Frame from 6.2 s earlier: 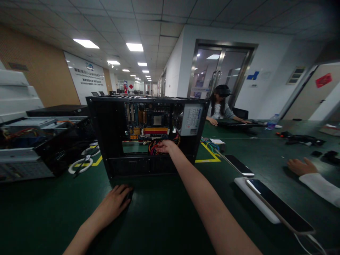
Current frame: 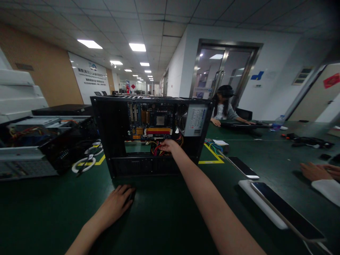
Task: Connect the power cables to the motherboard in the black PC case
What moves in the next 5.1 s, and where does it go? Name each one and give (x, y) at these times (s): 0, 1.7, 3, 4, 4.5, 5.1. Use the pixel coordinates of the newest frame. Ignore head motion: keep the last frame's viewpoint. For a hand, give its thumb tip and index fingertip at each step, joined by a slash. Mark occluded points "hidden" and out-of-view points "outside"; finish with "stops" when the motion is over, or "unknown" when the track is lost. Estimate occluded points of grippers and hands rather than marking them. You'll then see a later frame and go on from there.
multicolored power cable bundle: hidden (167, 151) (173, 147) (169, 146) (158, 150) (157, 149)

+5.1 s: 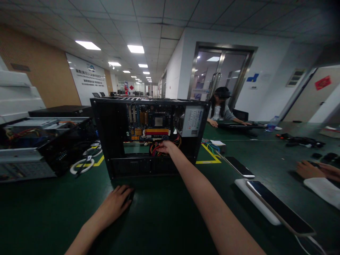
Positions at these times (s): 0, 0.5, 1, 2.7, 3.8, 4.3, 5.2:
multicolored power cable bundle: (156, 150) (157, 150) (156, 149) hidden (171, 148) (170, 147) (159, 151)

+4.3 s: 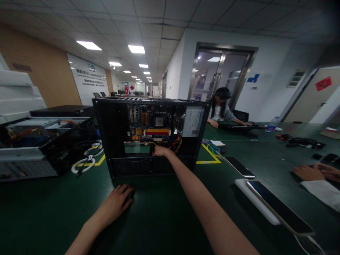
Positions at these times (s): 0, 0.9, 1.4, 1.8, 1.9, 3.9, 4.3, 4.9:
multicolored power cable bundle: (171, 147) (159, 151) (158, 151) hidden hidden hidden hidden (171, 147)
right hand: (153, 157)/(153, 155) (157, 143)/(157, 142) (159, 143)/(160, 142) unknown

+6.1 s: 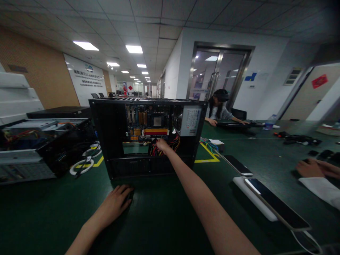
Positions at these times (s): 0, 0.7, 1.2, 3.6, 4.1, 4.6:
multicolored power cable bundle: (156, 150) (156, 150) (156, 150) hidden (170, 147) (170, 147)

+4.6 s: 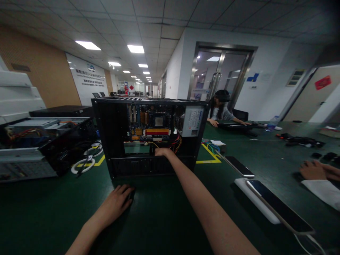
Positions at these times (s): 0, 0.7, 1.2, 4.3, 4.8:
multicolored power cable bundle: (171, 147) (157, 149) (156, 149) (171, 147) (171, 147)
right hand: (155, 159)/(155, 159) (159, 144)/(161, 143) (160, 143)/(160, 143) (158, 161)/(156, 161) (156, 161)/(155, 161)

